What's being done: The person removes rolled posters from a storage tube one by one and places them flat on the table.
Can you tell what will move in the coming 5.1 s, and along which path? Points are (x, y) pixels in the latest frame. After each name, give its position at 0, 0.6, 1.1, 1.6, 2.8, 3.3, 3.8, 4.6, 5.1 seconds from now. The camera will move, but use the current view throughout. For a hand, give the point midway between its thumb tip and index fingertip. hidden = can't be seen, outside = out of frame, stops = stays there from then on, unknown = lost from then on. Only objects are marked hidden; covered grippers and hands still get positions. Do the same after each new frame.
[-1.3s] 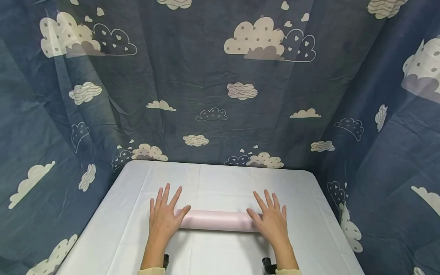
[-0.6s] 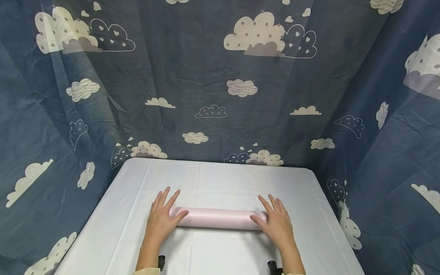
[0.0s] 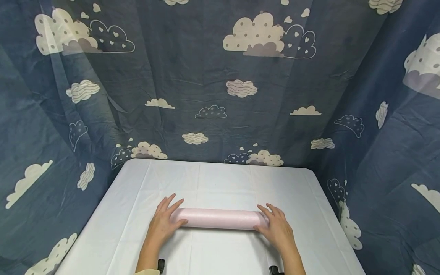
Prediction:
pink storage tube: (218, 218) (218, 218) (218, 218) (218, 216) (221, 216) (221, 214) (222, 212) stops
left hand: (192, 208) (193, 213) (192, 214) (193, 214) (193, 215) stops
right hand: (262, 214) (261, 218) (262, 217) (261, 213) (260, 209) (259, 206) (259, 203) (258, 201) (254, 199)

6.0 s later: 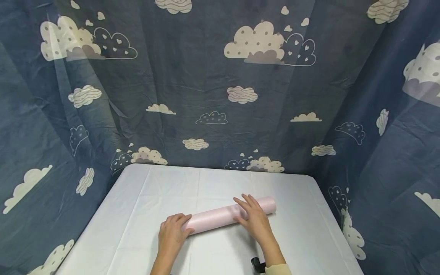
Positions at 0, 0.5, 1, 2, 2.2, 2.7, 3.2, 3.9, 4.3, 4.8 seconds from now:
left hand: (199, 222) (205, 221) (206, 220) (205, 220) (205, 220) (205, 220) (205, 220) (190, 214) (180, 217) (181, 221)
right hand: (241, 206) (235, 209) (228, 215) (219, 219) stops

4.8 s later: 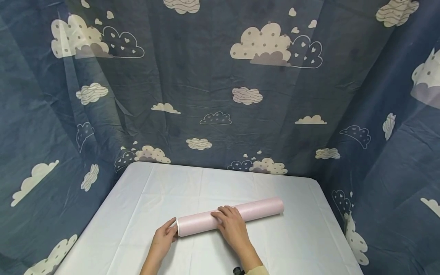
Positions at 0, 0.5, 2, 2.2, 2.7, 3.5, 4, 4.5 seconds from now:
pink storage tube: (232, 216) (232, 216) (234, 216) (237, 216) (239, 215) (242, 214) (246, 213) (247, 213)
white rolled poster: (176, 225) (176, 226) (178, 227) (179, 228) (181, 227) (182, 227) (184, 226) (186, 226)

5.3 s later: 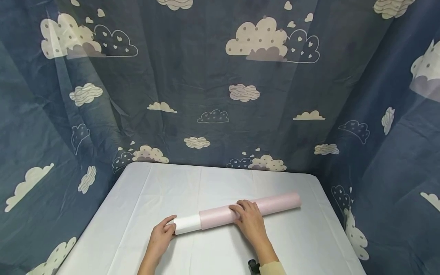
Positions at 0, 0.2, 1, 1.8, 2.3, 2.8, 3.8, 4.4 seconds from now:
pink storage tube: (251, 210) (251, 210) (256, 209) (260, 208) (264, 207) (267, 207) (272, 206) (275, 206)
white rolled poster: (187, 224) (187, 223) (190, 222) (192, 221) (195, 221) (197, 221) (199, 221) (200, 221)
right hand: (238, 212) (239, 211) (243, 211) (248, 210) (252, 209) (256, 209) (260, 208) (263, 208)

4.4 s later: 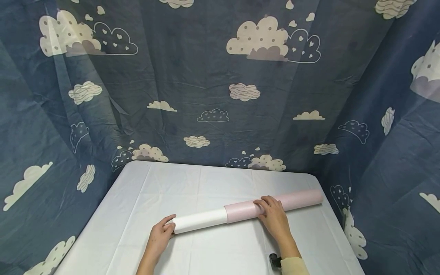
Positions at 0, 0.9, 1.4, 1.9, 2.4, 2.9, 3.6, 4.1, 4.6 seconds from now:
pink storage tube: (274, 205) (279, 205) (281, 205) stops
left hand: (182, 218) (181, 218) (181, 218) (180, 218) (179, 217) (176, 218) (171, 219) (166, 220) (162, 220)

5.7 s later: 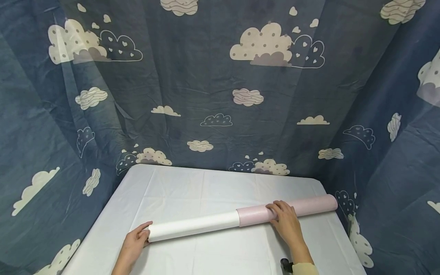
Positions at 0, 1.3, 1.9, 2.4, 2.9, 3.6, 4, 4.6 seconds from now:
pink storage tube: (288, 210) (288, 209) (287, 210) (288, 211) (290, 217) (288, 226) (286, 227) (284, 228)
white rolled poster: (194, 226) (188, 227) (183, 228) (184, 229) (183, 226) (188, 229) (195, 230) (195, 229)
left hand: (158, 225) (145, 225) (137, 228) (138, 226) (138, 225) (143, 224) (150, 222) (151, 222)

